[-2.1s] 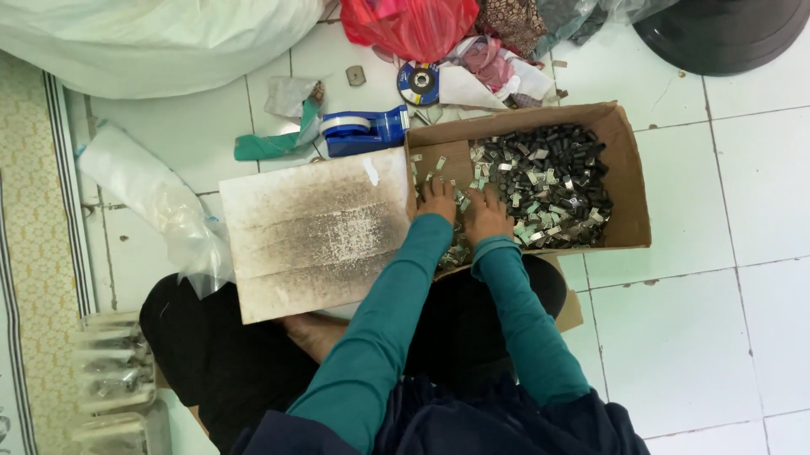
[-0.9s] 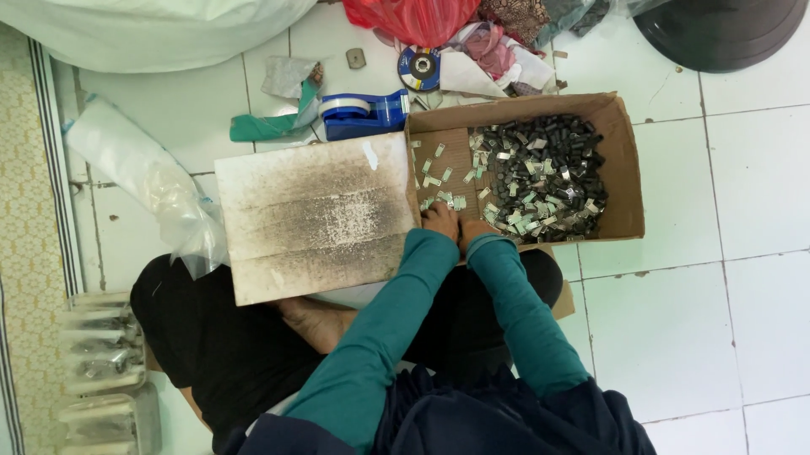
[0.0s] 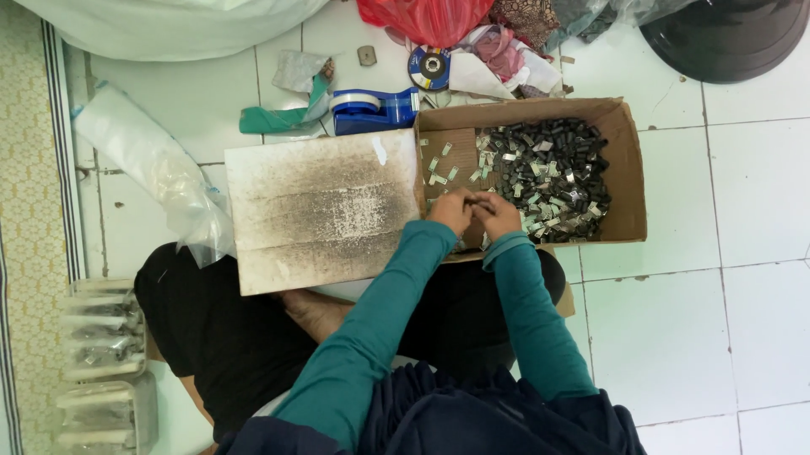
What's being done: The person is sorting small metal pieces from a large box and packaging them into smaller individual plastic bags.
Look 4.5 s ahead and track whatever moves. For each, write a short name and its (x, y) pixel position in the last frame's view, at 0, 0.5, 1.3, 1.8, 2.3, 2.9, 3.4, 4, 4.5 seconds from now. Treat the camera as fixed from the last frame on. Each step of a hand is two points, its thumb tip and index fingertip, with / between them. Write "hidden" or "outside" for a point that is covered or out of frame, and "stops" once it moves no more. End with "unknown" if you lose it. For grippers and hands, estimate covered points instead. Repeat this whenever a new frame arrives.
handful of small metal pieces: (471, 202) (478, 199) (474, 211) (473, 205) (472, 204) (435, 211) (372, 203) (356, 221) (356, 221)
left hand: (468, 206)/(471, 199) (469, 200)/(478, 192) (478, 199)/(477, 194) (472, 194)/(475, 190) (473, 192)/(476, 190) (429, 201)/(433, 199) (375, 195)/(381, 189) (450, 204)/(448, 191) (452, 214)/(451, 219)
right hand: (472, 208)/(470, 194) (487, 203)/(486, 191) (491, 207)/(493, 188) (496, 206)/(500, 187) (494, 203)/(502, 185) (458, 200)/(457, 187) (424, 200)/(413, 189) (465, 217)/(465, 194) (464, 219)/(460, 207)

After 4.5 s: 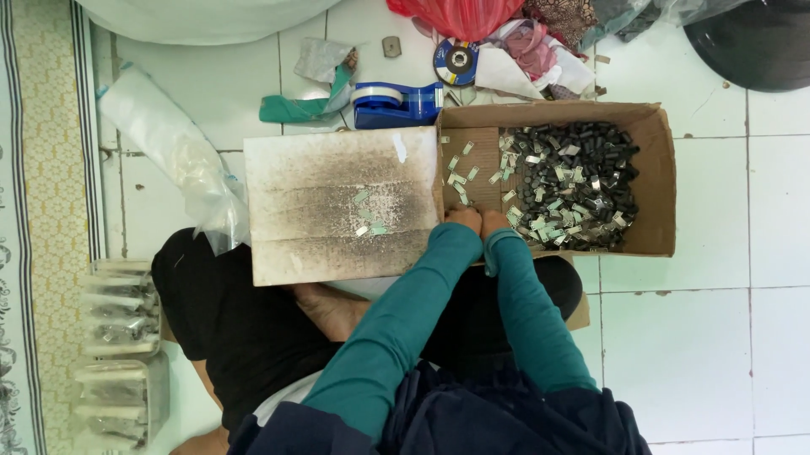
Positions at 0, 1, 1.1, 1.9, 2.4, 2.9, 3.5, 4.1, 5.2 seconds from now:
left hand: (465, 215)/(465, 219) (482, 207)/(487, 191) (482, 210)/(488, 192) (480, 213)/(487, 197) (476, 207)/(482, 191) (466, 204)/(477, 186) (469, 208)/(479, 189) (477, 205)/(483, 189) (471, 205)/(480, 183)
right hand: (477, 219)/(474, 207) (496, 211)/(500, 198) (496, 214)/(499, 200) (497, 205)/(493, 200) (502, 205)/(497, 200) (496, 208)/(491, 206) (476, 207)/(485, 197) (501, 200)/(502, 194) (502, 200)/(506, 192)

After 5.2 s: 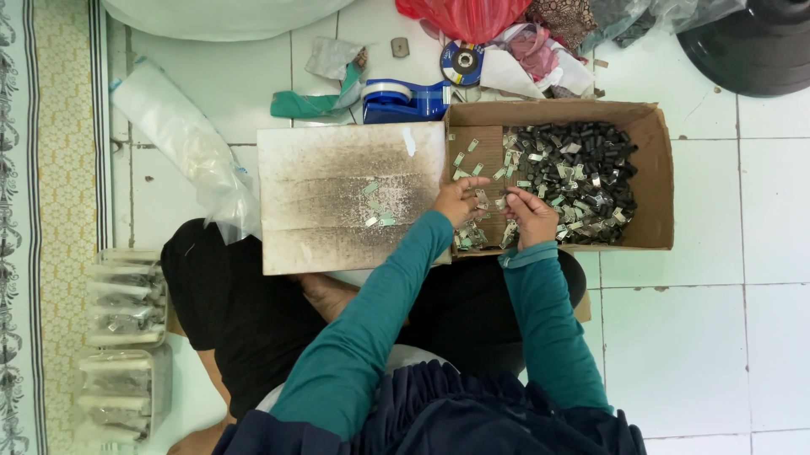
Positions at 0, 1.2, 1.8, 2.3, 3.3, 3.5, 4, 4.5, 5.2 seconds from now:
handful of small metal pieces: (483, 202) (435, 202) (402, 190) hidden hidden hidden hidden hidden hidden
left hand: (478, 200)/(486, 178) (425, 207)/(438, 184) (410, 189)/(424, 170) (486, 209)/(488, 189) (473, 221)/(473, 207) (481, 207)/(482, 181) (489, 186)/(493, 173) (480, 182)/(486, 166) (484, 190)/(486, 166)
right hand: (508, 194)/(512, 186) (451, 196)/(454, 184) (474, 190)/(472, 179) (484, 200)/(485, 189) (481, 201)/(482, 198) (479, 197)/(487, 194) (502, 195)/(504, 182) stops

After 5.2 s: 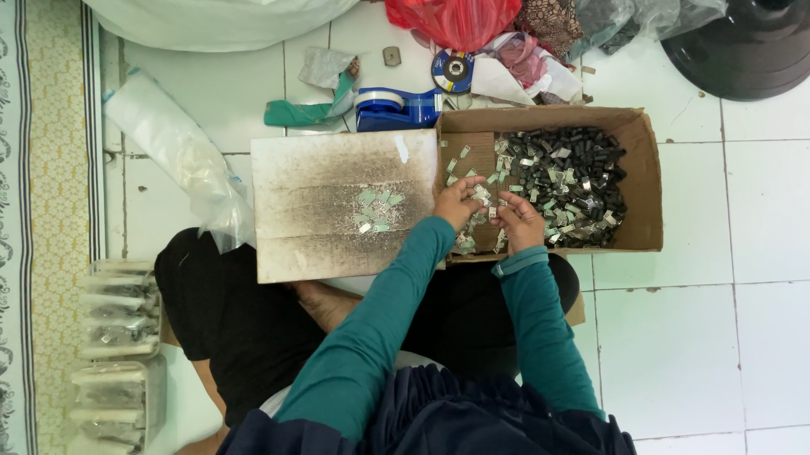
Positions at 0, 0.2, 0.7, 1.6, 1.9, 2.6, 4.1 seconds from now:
left hand: (480, 202)/(481, 179) (479, 203)/(478, 177) (479, 206)/(458, 162) (479, 203)/(466, 161) (479, 202)/(482, 185) (480, 202)/(479, 180) (440, 202)/(460, 184)

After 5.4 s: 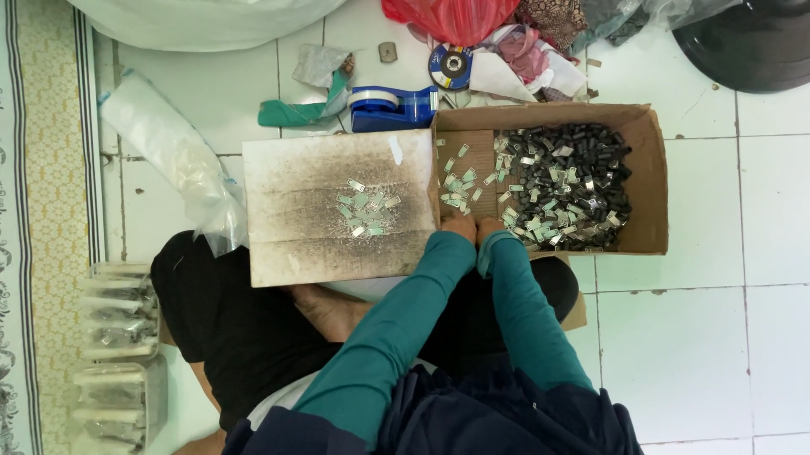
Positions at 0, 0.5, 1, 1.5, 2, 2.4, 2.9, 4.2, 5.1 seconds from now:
handful of small metal pieces: hidden (480, 214) (473, 216) (470, 211) (471, 209) (474, 210) (474, 214) (471, 211) (435, 214)
left hand: (462, 232)/(462, 224) (469, 219)/(473, 196) (465, 211)/(474, 193) (465, 205)/(471, 187) (465, 204)/(469, 185) (463, 203)/(467, 185) (467, 203)/(470, 189) (463, 203)/(471, 193) (434, 212)/(441, 200)
right hand: (471, 219)/(472, 214) (479, 207)/(480, 202) (487, 204)/(488, 196) (494, 203)/(494, 195) (495, 208)/(495, 193) (488, 212)/(495, 192) (493, 209)/(498, 192) (515, 188)/(487, 192) (473, 193)/(471, 191)

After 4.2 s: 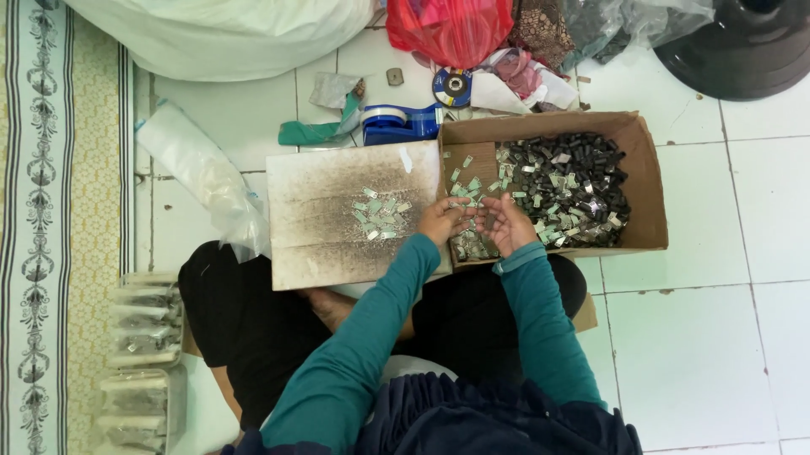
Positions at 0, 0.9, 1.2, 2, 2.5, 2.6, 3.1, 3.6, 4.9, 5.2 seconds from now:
handful of small metal pieces: (471, 217) (437, 221) (444, 223) (420, 224) (354, 208) hidden hidden hidden hidden hidden
handful of small metal pieces: hidden hidden hidden hidden hidden hidden hidden hidden (475, 213) (472, 195)
left hand: (463, 210)/(470, 201) (435, 219)/(442, 207) (448, 223)/(457, 213) (419, 226)/(429, 214) (349, 205)/(356, 181) (369, 201)/(376, 182) (475, 223)/(476, 215) (457, 227)/(451, 211) (462, 219)/(464, 214) (477, 200)/(480, 190)
right hand: (510, 193)/(484, 199) (472, 202)/(470, 200) (470, 229)/(470, 211) (458, 204)/(464, 201) (403, 201)/(399, 191) (435, 195)/(433, 186) (481, 215)/(483, 213) (469, 221)/(473, 221) (468, 215)/(467, 206) (481, 199)/(479, 179)

